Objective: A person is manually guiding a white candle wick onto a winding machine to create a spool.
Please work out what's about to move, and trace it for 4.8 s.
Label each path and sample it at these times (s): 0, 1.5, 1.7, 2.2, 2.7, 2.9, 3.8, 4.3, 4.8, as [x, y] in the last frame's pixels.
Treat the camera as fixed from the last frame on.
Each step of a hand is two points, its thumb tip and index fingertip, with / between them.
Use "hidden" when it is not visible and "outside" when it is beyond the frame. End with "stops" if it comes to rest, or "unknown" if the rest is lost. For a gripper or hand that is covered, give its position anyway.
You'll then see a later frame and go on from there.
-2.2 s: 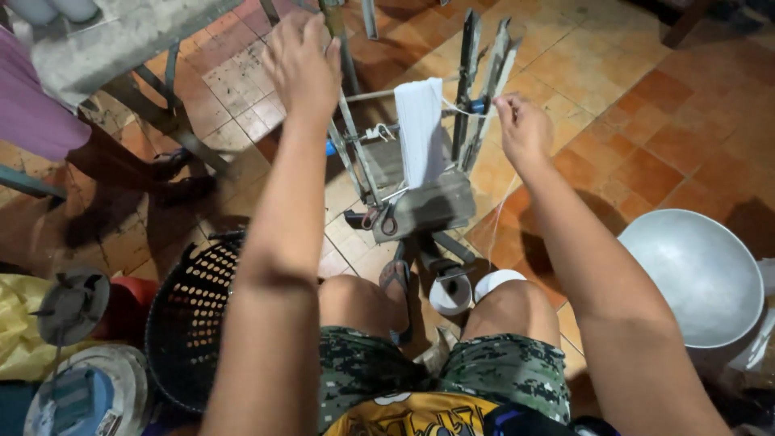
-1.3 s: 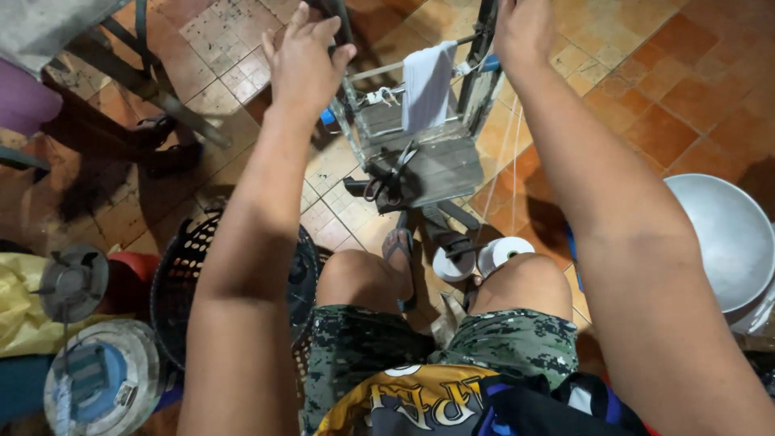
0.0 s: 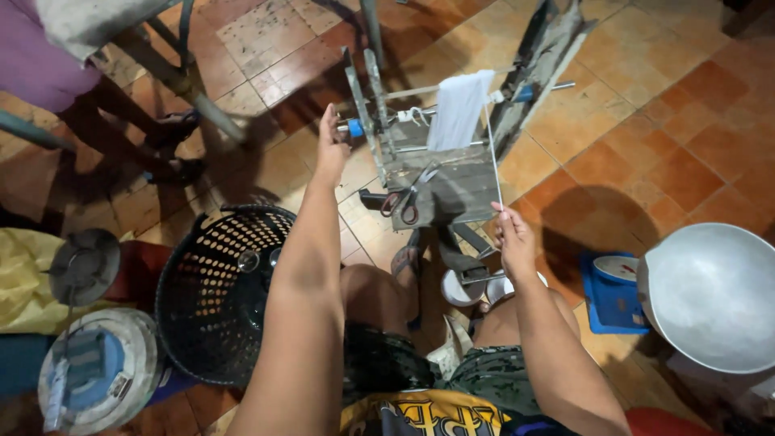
metal winding reel with crank: [446, 111] [458, 74] [457, 70] [455, 133] [455, 109] [457, 106] [457, 103] [451, 84] [464, 128]
white candle wick strand: [498, 188] [499, 191] [498, 189] [492, 207] [491, 190] [490, 191] [493, 189] [503, 190] [513, 193]
left hand: [347, 147]/[328, 104] [318, 93]/[325, 83] [320, 57]/[323, 63] [366, 178]/[371, 165] [357, 165]/[361, 143] [359, 182]/[351, 155] [341, 161]/[317, 122] [336, 144]/[318, 100] [308, 125]/[285, 78]

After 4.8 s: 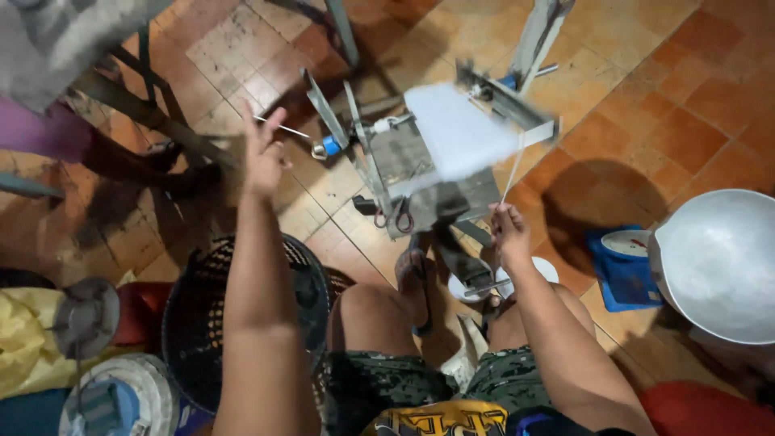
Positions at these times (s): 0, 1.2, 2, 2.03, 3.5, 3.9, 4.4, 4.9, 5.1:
metal winding reel with crank: [446, 131] [424, 94] [445, 135] [447, 138] [437, 84] [437, 86] [436, 112] [438, 130] [453, 142]
white candle wick strand: [506, 191] [497, 189] [502, 206] [505, 205] [502, 189] [506, 189] [503, 190] [495, 206] [502, 203]
left hand: [281, 151]/[248, 106] [318, 170]/[326, 159] [261, 77]/[260, 80] [262, 81]/[260, 84] [262, 124]/[261, 128] [309, 151]/[303, 153] [347, 234]/[342, 237] [258, 80]/[270, 81] [272, 100]/[266, 95]

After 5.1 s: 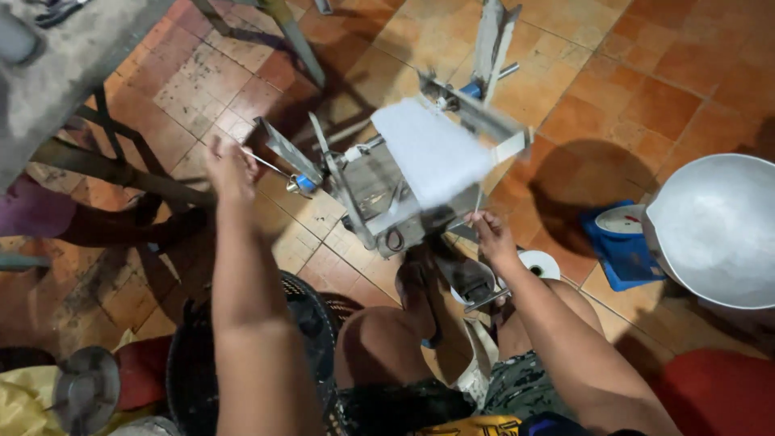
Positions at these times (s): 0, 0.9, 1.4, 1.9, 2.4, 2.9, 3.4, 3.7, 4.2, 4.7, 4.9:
metal winding reel with crank: [421, 150] [410, 152] [410, 148] [390, 119] [420, 151] [395, 134] [407, 119] [384, 114] [408, 147] [390, 124] [400, 144]
white candle wick strand: [478, 203] [484, 203] [492, 205] [468, 195] [480, 194] [473, 194] [483, 192] [476, 190] [469, 201] [462, 190] [472, 205]
left hand: [232, 141]/[226, 138] [255, 183]/[257, 162] [245, 125]/[236, 110] [333, 231]/[330, 237] [262, 174]/[262, 142] [304, 237]/[309, 227] [271, 158]/[283, 157] [334, 227]/[337, 220] [255, 182]/[253, 138] [314, 241]/[323, 220] [254, 201]/[247, 154]

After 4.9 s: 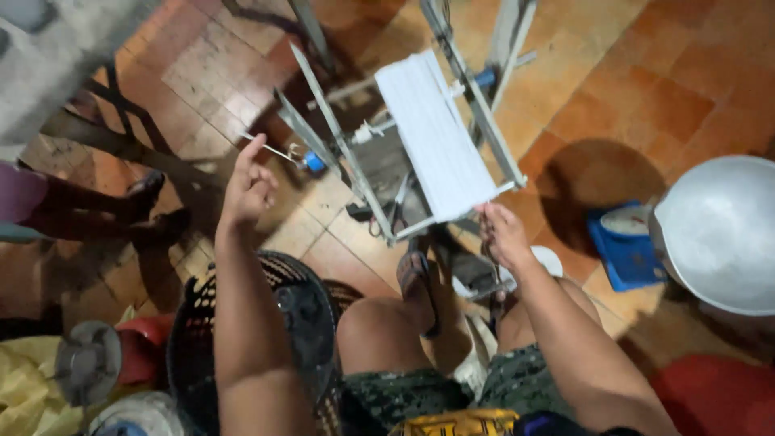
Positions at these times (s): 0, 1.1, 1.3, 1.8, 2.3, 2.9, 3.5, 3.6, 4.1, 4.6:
metal winding reel with crank: [418, 136] [427, 136] [420, 140] [408, 117] [403, 124] [429, 142] [429, 110] [410, 93] [412, 114] [415, 129]
white candle wick strand: [487, 202] [491, 184] [502, 201] [473, 188] [475, 190] [488, 194] [490, 179] [489, 179] [484, 182] [488, 194]
left hand: [267, 188]/[261, 139] [309, 185]/[315, 175] [276, 158]/[270, 142] [287, 172]/[290, 161] [326, 189]/[325, 193] [272, 231]/[277, 222] [259, 121]/[269, 118] [274, 131]/[282, 129] [333, 232]/[319, 218] [222, 97]/[209, 93]

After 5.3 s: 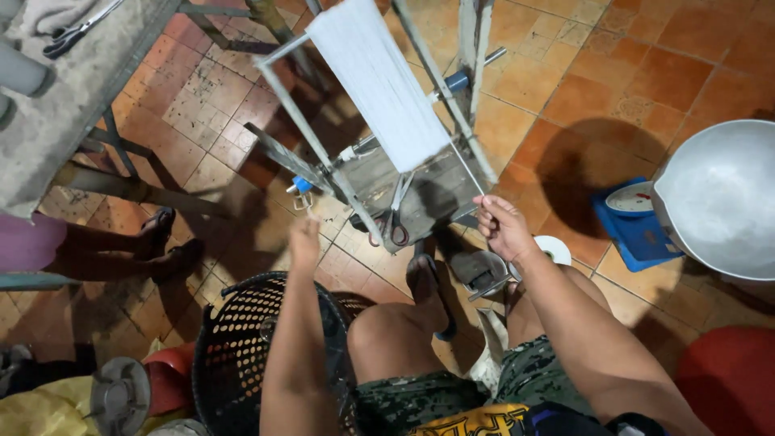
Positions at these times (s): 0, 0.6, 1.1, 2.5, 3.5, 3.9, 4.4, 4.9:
metal winding reel with crank: [375, 111] [398, 142] [382, 99] [387, 124] [384, 127] [401, 114] [383, 137] [387, 97]
left hand: [316, 226]/[313, 226] [214, 166]/[221, 165] [259, 170]/[260, 165] [318, 243]/[325, 218] [309, 246]/[321, 228] [280, 188]/[277, 160] [286, 233]/[280, 201] [294, 199]/[282, 163]

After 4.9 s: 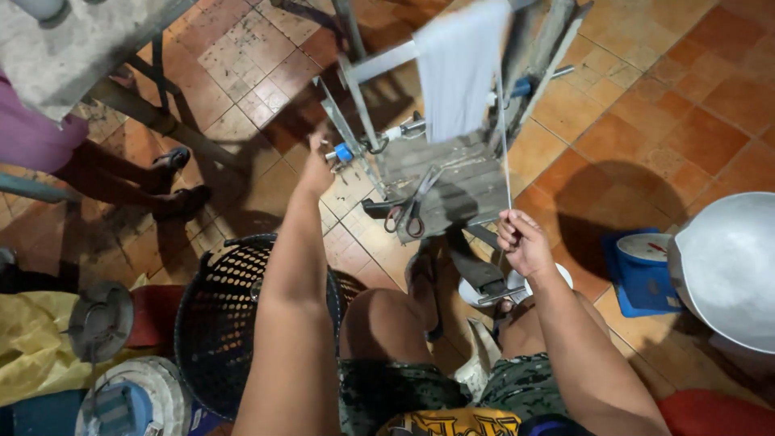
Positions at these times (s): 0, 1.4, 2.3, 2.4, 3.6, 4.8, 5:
metal winding reel with crank: [446, 91] [431, 96] [439, 111] [441, 123] [451, 94] [441, 109] [453, 141]
left hand: [329, 169]/[327, 131] [348, 190]/[349, 189] [349, 203]/[358, 192] [347, 220]/[358, 203] [323, 170]/[318, 142] [335, 217]/[347, 205] [304, 166]/[303, 130]

